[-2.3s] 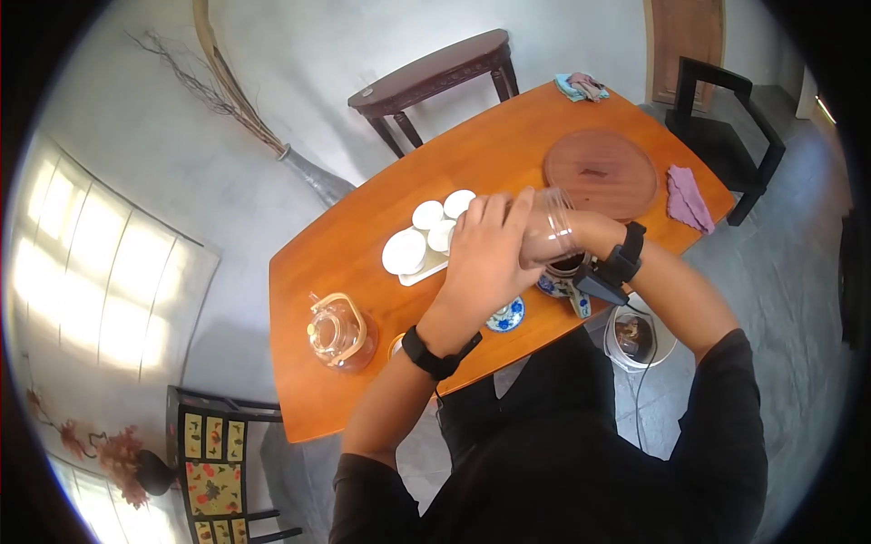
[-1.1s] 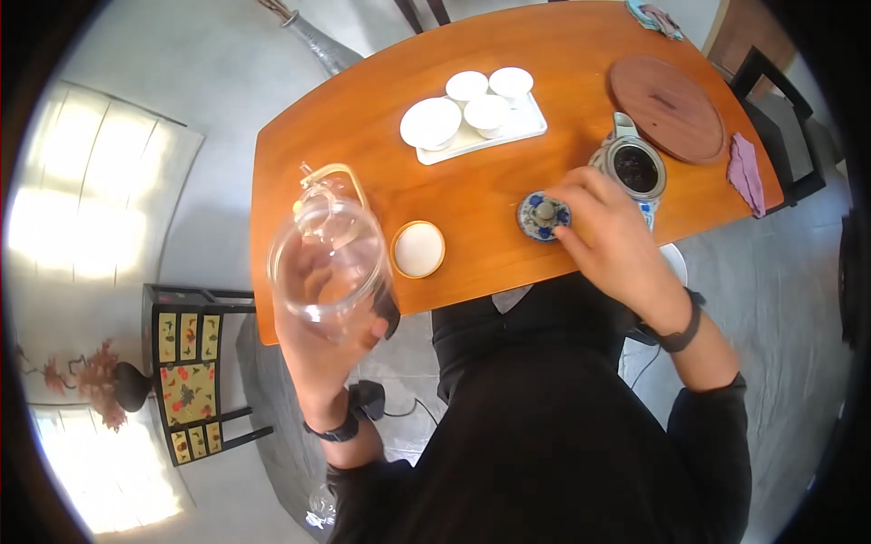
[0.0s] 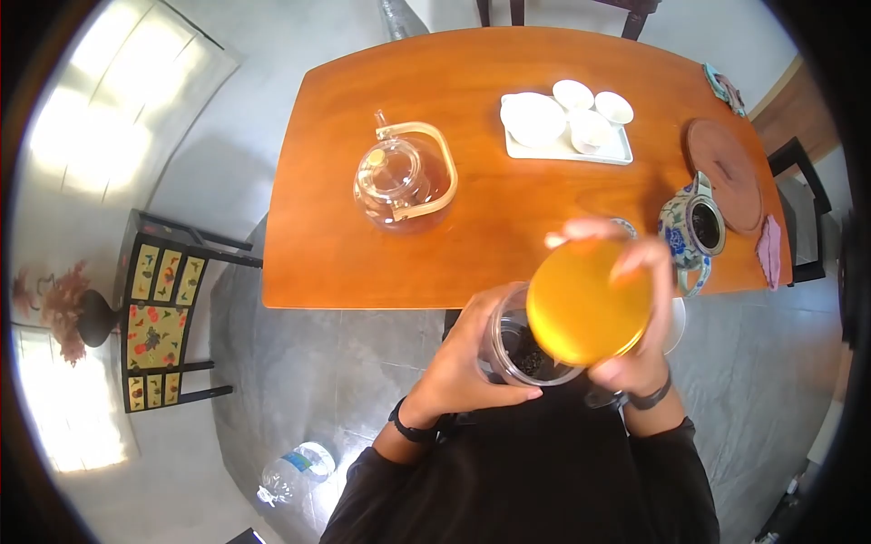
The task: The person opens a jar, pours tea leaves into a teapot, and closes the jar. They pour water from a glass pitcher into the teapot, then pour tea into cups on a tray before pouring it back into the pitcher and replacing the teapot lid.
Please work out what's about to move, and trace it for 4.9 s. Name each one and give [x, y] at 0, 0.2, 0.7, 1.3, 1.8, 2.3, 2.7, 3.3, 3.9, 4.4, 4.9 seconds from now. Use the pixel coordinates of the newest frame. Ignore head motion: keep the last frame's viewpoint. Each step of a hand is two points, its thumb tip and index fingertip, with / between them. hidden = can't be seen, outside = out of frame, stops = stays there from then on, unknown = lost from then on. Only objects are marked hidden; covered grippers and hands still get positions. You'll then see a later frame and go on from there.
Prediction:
clear tea leaf jar: [524, 340] [487, 336] [446, 254] [330, 262] [273, 267] [273, 257] stops
gold jar lid: [589, 301] [535, 326] [447, 241] [436, 286] [235, 261] [233, 248] stops
glass pitcher with bamboo handle: [401, 180] [401, 180] [401, 180] [401, 180] [401, 180] [401, 180] [401, 180] [401, 180] [383, 175] [661, 211] [784, 290]
blue floral teapot lid: [622, 227] [622, 227] [622, 227] [622, 227] [617, 241] [649, 237] [635, 245] [602, 239] stops
left hand: [534, 391]/[512, 286] [532, 383]/[511, 283] [499, 273]/[432, 209] [497, 302]/[463, 243] [287, 266]/[242, 253] [283, 310]/[250, 313] [405, 266]/[379, 247] [414, 230]/[400, 156] [438, 225]/[402, 156] [666, 286]/[701, 177] [749, 341]/[810, 288]
right hand: [590, 368]/[616, 252] [533, 387]/[531, 309] [450, 274]/[445, 210] [444, 287]/[436, 225] [619, 247]/[633, 219] [675, 233]/[676, 220] [660, 239]/[661, 224] [564, 221]/[580, 199] [379, 151]/[377, 131] [762, 163]/[721, 87] [842, 276]/[832, 229]

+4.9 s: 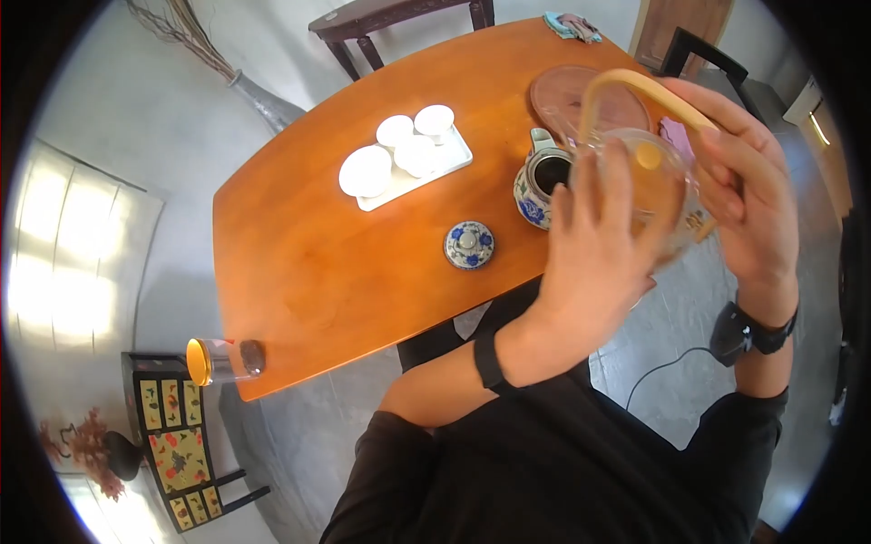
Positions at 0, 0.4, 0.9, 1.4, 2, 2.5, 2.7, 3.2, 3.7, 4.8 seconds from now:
glass pitcher with bamboo handle: [640, 197] [655, 217] [636, 211] [639, 202] [634, 201] [637, 197] [641, 203] [636, 206] [625, 178] [288, 289]
left hand: [643, 270]/[677, 171] [666, 273]/[679, 194] [674, 269]/[647, 175] [677, 262]/[634, 162] [677, 258]/[623, 157] [686, 261]/[627, 155] [686, 264]/[628, 158] [677, 272]/[635, 161] [658, 252]/[637, 129] [326, 320]/[288, 276]
right hand: [708, 125]/[666, 82] [699, 148]/[668, 124] [629, 124]/[614, 114] [612, 119]/[604, 107] [598, 120]/[590, 108] [601, 121]/[588, 117] [601, 122]/[588, 116] [609, 128]/[593, 131] [628, 75]/[602, 69] [253, 267]/[251, 255]

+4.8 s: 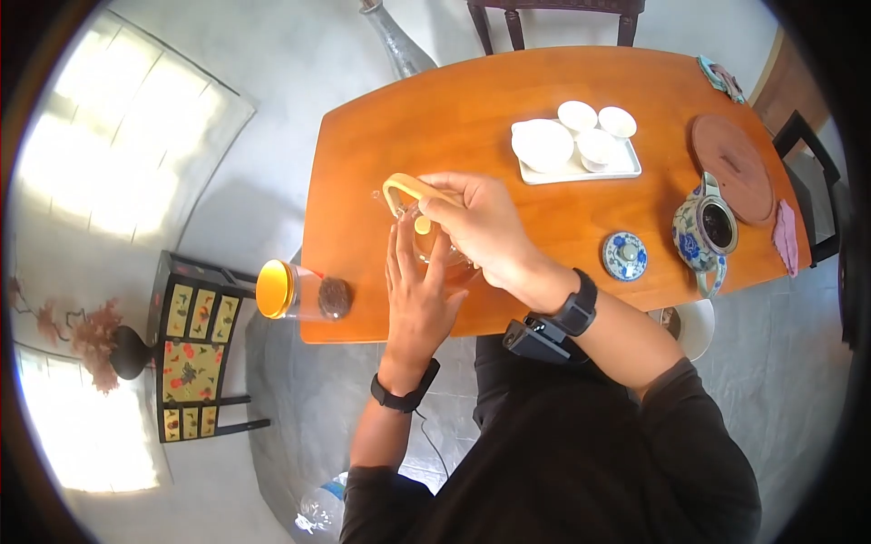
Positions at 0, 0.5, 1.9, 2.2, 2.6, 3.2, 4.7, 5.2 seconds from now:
glass pitcher with bamboo handle: [435, 238] [432, 217] stops
blue floral teapot lid: [625, 256] [625, 256] [625, 256] [621, 251] [619, 254] [721, 220] stops
white gaiwan lid: [543, 141] [543, 141] [543, 141] [543, 141] [543, 141] [543, 141] [532, 137] [544, 257]
left hand: [460, 285]/[447, 224] [454, 273]/[443, 204] [477, 279]/[450, 218] [554, 319]/[550, 266] [551, 322]/[543, 278] [476, 254]/[459, 199] [537, 252]/[526, 215] [548, 253]/[543, 212]
right hand: [423, 199]/[413, 184] [433, 167]/[421, 163] [551, 255]/[551, 233] [627, 255]/[638, 242] [628, 252]/[631, 239] [730, 218]/[731, 201] [545, 129]/[545, 121] [559, 257]/[564, 248]

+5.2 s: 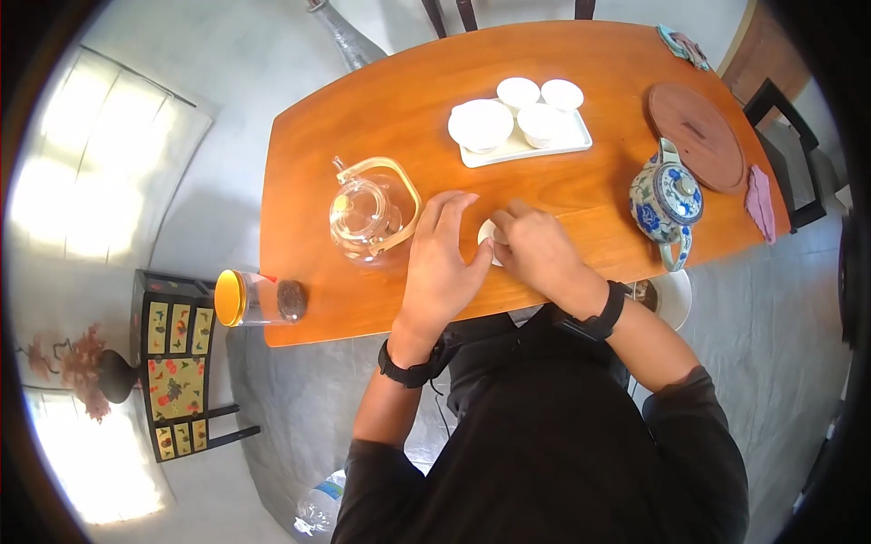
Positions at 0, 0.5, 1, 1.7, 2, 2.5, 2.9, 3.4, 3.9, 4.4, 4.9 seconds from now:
blue floral teapot lid: [679, 192] [679, 192] [675, 183] [666, 185] [662, 188] [566, 141] [515, 128] [510, 125] [504, 117] [505, 121] [499, 117]
blue floral ceramic teapot: [666, 201] [666, 201] [668, 193] [661, 195] [656, 198] [563, 158] [518, 154] [515, 152] [512, 146] [509, 150] [502, 144]
left hand: [486, 238]/[476, 195] [635, 259]/[662, 208] [668, 230]/[694, 189] [655, 234]/[684, 188] [654, 241]/[682, 190] [586, 214]/[590, 137] [548, 197]/[534, 118] [548, 195]/[524, 118] [548, 189]/[517, 113] [548, 186]/[509, 114] [544, 180]/[496, 109]
right hand: [503, 240]/[508, 231] [686, 254]/[695, 245] [692, 221]/[686, 260] [677, 217]/[663, 256] [683, 218]/[683, 258] [621, 169]/[644, 224] [564, 138]/[596, 191] [554, 132]/[591, 183] [551, 118]/[586, 167] [559, 113]/[589, 156] [558, 101]/[584, 141]

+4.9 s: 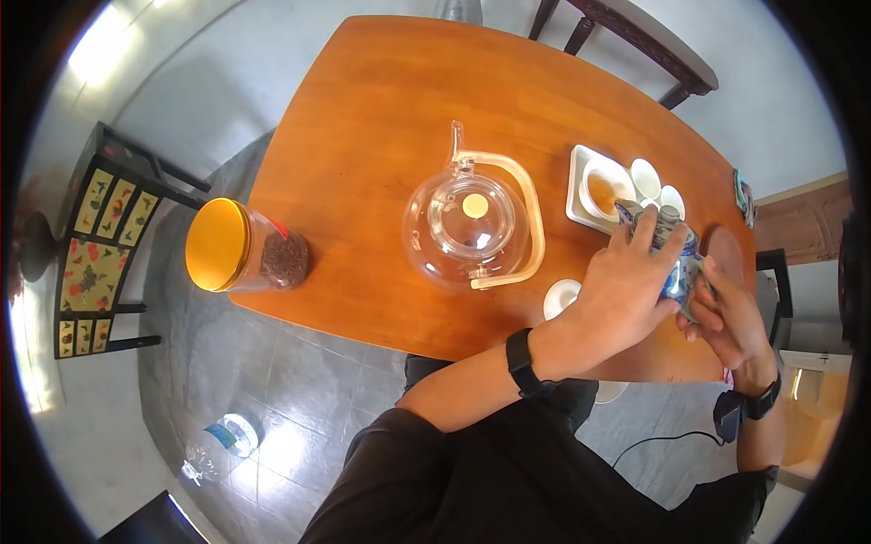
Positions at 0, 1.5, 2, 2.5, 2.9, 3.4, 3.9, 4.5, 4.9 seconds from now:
blue floral teapot lid: [670, 224] [711, 246] [715, 323] stops
blue floral ceramic teapot: [664, 256] [698, 255] [707, 327] [703, 319] stops
left hand: [669, 303]/[682, 225] [694, 317]/[736, 264] [685, 369]/[727, 337] [681, 354]/[723, 333] [681, 358]/[727, 337] [642, 446]/[649, 405] [631, 421]/[622, 405] [607, 330]/[610, 304] [609, 303]/[617, 279]
right hand: [715, 250]/[715, 299] [733, 294]/[720, 337] [708, 357]/[694, 381] [704, 350]/[689, 369] [710, 370]/[707, 371] [755, 335]/[754, 340] [711, 302]/[715, 312] [592, 332]/[611, 314] [594, 302]/[605, 292]

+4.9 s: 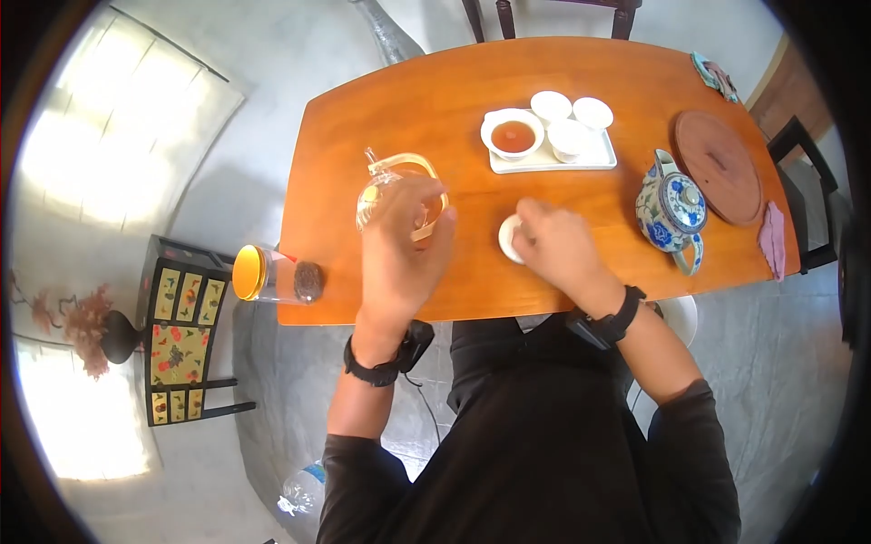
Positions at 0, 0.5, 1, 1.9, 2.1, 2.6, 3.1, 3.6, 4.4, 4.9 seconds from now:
white gaiwan lid: [516, 238] [506, 134] [505, 131] [508, 141] [508, 142] [507, 144] [507, 121] [563, 67] [578, 83] [579, 94]
white gaiwan bowl: [512, 135] [512, 135] [512, 135] [509, 149] [509, 150] [508, 151] [510, 132] [565, 80] [583, 96] [580, 102]
left hand: [453, 210]/[446, 190] [410, 183]/[398, 155] [470, 146]/[467, 105] [495, 147]/[505, 123] [497, 146]/[505, 118] [497, 151]/[507, 124] [494, 136]/[515, 101] [570, 58]/[563, 41] [581, 73]/[573, 69] [578, 77]/[568, 78]
right hand: [522, 230]/[529, 217] [509, 124]/[515, 117] [505, 138]/[510, 112] [523, 157]/[501, 110] [522, 157]/[509, 115] [523, 160]/[505, 114] [512, 146]/[507, 99] [569, 94]/[550, 39] [597, 102]/[581, 65] [595, 107]/[572, 75]

